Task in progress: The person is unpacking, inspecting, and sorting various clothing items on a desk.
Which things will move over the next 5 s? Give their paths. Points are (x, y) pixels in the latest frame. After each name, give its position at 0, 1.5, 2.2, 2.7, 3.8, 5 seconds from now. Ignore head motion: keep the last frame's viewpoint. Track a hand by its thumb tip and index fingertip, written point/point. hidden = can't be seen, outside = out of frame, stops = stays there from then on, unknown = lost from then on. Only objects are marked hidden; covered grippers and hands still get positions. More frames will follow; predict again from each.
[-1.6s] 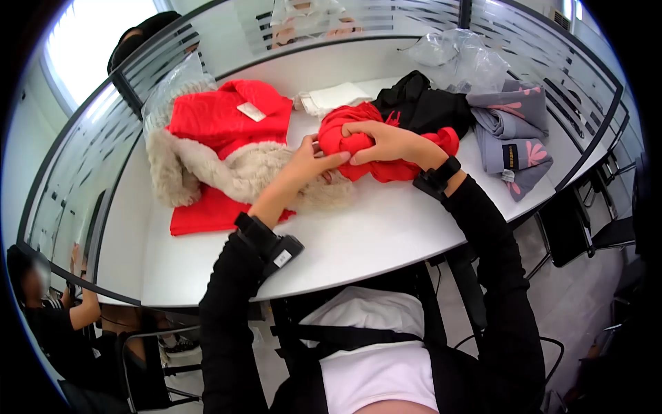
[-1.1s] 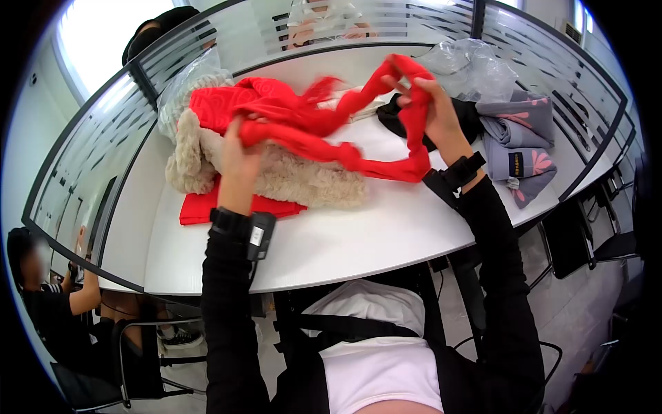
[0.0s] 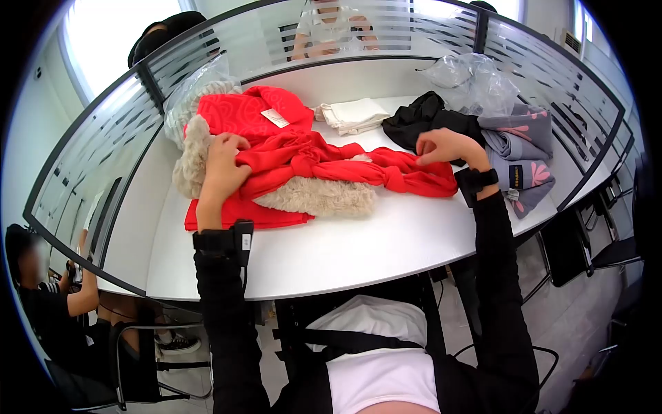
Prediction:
red knotted scarf with fringe: (326, 166) (323, 178) (329, 193) (342, 195) (333, 196) (334, 206)
left hand: (243, 165)/(245, 145) (286, 131)/(289, 128) (298, 142)/(288, 130) (304, 145)/(304, 136) (295, 140)/(304, 147) (288, 136)/(288, 133)
right hand: (421, 163)/(425, 154) (336, 140)/(317, 130) (319, 156)/(312, 144) (346, 155)/(332, 154) (343, 150)/(330, 155) (330, 170)/(327, 176)

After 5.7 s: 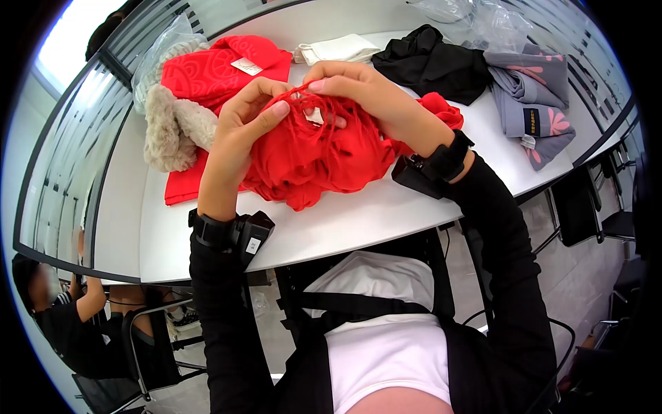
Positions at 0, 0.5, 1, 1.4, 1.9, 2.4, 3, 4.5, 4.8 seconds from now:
red knotted scarf with fringe: (321, 155) (323, 146) (322, 145) (324, 145) (323, 138) (293, 100) (304, 90) (331, 145) (338, 141)
left hand: (285, 102)/(286, 98) (249, 95)/(244, 88) (252, 83)/(259, 79) (218, 86)/(234, 83) (279, 89)/(271, 84) (259, 61)/(266, 60) (274, 65)/(269, 64) (304, 94)/(296, 84) (306, 91)/(298, 90)
right hand: (313, 84)/(307, 97) (351, 59)/(351, 71) (355, 44)/(338, 52) (350, 48)/(344, 56) (316, 78)/(320, 83) (308, 32)/(297, 47) (315, 36)/(312, 51) (322, 99)/(318, 82) (331, 77)/(327, 73)

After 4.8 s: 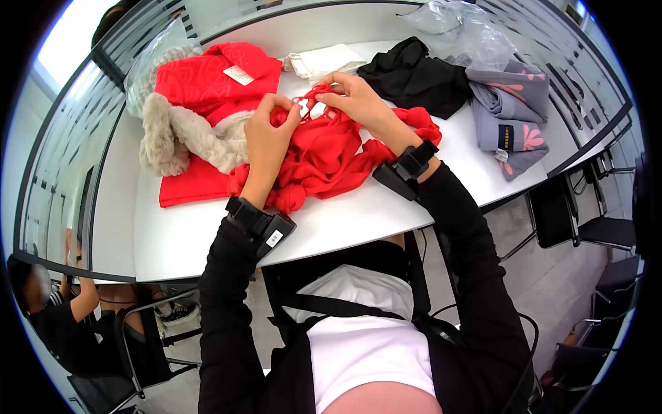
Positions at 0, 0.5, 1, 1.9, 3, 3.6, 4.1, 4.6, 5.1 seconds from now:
left hand: (296, 109)/(288, 108) (301, 112)/(301, 99) (296, 107)/(295, 99) (300, 116)/(298, 109) (302, 112)/(299, 111) (302, 112)/(301, 110) (306, 121)/(307, 118) (306, 119)/(307, 117) (307, 126)/(309, 122)
right hand: (319, 97)/(315, 92) (322, 97)/(317, 90) (319, 110)/(316, 103) (315, 117)/(312, 108) (316, 114)/(318, 106) (317, 112)/(321, 106) (315, 115)/(319, 107) stops

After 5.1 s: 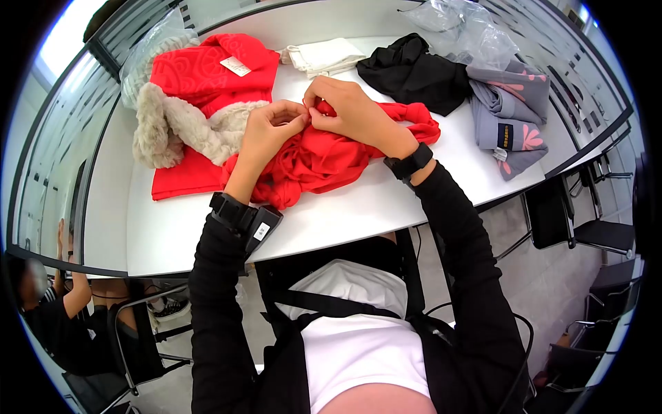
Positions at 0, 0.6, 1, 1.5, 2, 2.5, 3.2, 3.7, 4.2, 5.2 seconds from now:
left hand: (304, 118)/(306, 115) (306, 117)/(307, 112) (306, 116)/(307, 111) (301, 115)/(301, 111) (298, 114)/(296, 111) (299, 112)/(297, 110) (302, 113)/(301, 112) (296, 109)/(295, 106) (291, 115)/(289, 104) (220, 92)/(215, 71)
right hand: (314, 112)/(317, 104) (313, 110)/(316, 102) (312, 110)/(316, 102) (316, 112)/(320, 105) (315, 110)/(318, 106) (311, 101)/(313, 92) (316, 112)/(323, 107) (321, 107)/(324, 100) (324, 113)/(317, 110) (375, 54)/(380, 67)

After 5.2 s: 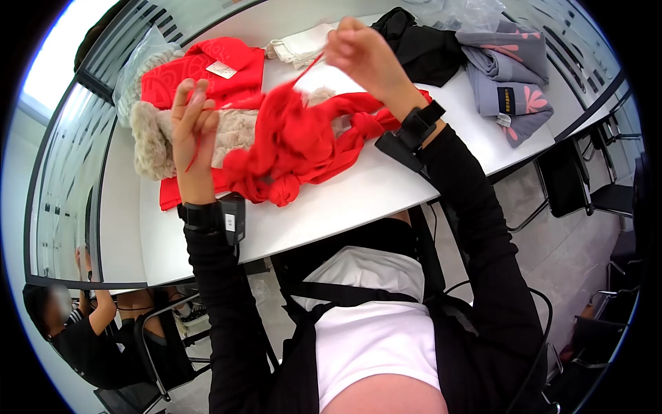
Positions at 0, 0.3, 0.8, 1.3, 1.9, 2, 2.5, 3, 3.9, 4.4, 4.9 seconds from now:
red knotted scarf with fringe: (300, 143) (296, 148) (296, 126) (284, 121) (290, 128) (290, 130) (305, 138) (312, 140) stops
left hand: (200, 99)/(192, 81) (205, 103)/(195, 90) (228, 137)/(228, 125) (172, 121)/(180, 94) (185, 120)/(200, 111) (185, 126)/(199, 114) (244, 116)/(248, 92) (281, 111)/(281, 98) (282, 112)/(280, 106) (235, 96)/(238, 91) (292, 120)/(285, 109)
right hand: (344, 32)/(352, 45) (312, 68)/(313, 71) (346, 58)/(326, 46) (344, 67)/(328, 57) (333, 66)/(316, 70) (331, 84)/(318, 90) (326, 80)/(326, 62) (293, 102)/(290, 90) (304, 86)/(316, 83) (314, 84)/(317, 75) (305, 76)/(305, 75)

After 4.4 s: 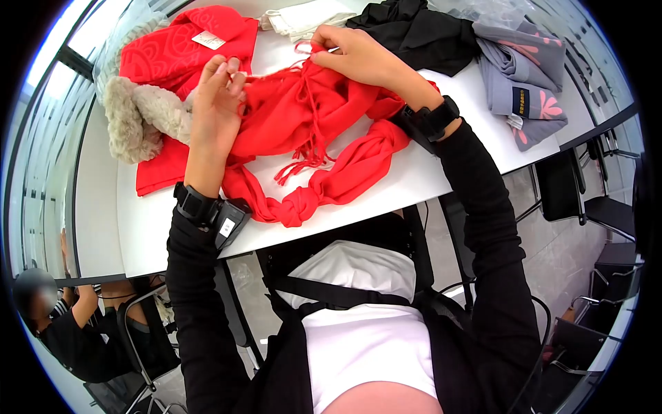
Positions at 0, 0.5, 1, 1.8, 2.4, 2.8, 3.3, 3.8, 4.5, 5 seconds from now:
red knotted scarf with fringe: (310, 119) (309, 118) (302, 108) (304, 118) (306, 126) (306, 122) (302, 127) (306, 108) (308, 110) (296, 105)
left hand: (221, 68)/(225, 62) (286, 99)/(280, 86) (258, 75)/(242, 77) (267, 90)/(255, 84) (270, 95)/(265, 83) (282, 90)/(274, 89) (278, 89)/(269, 86) (237, 85)/(227, 73) (294, 109)/(297, 83) (274, 97)/(256, 86)
right hand: (315, 58)/(319, 49) (307, 47)/(306, 46) (304, 38)/(308, 33) (308, 66)/(312, 62) (307, 98)/(308, 88) (316, 68)/(316, 65) (307, 92)/(293, 68) (325, 35)/(333, 37) (308, 100)/(302, 68) (324, 86)/(341, 82)

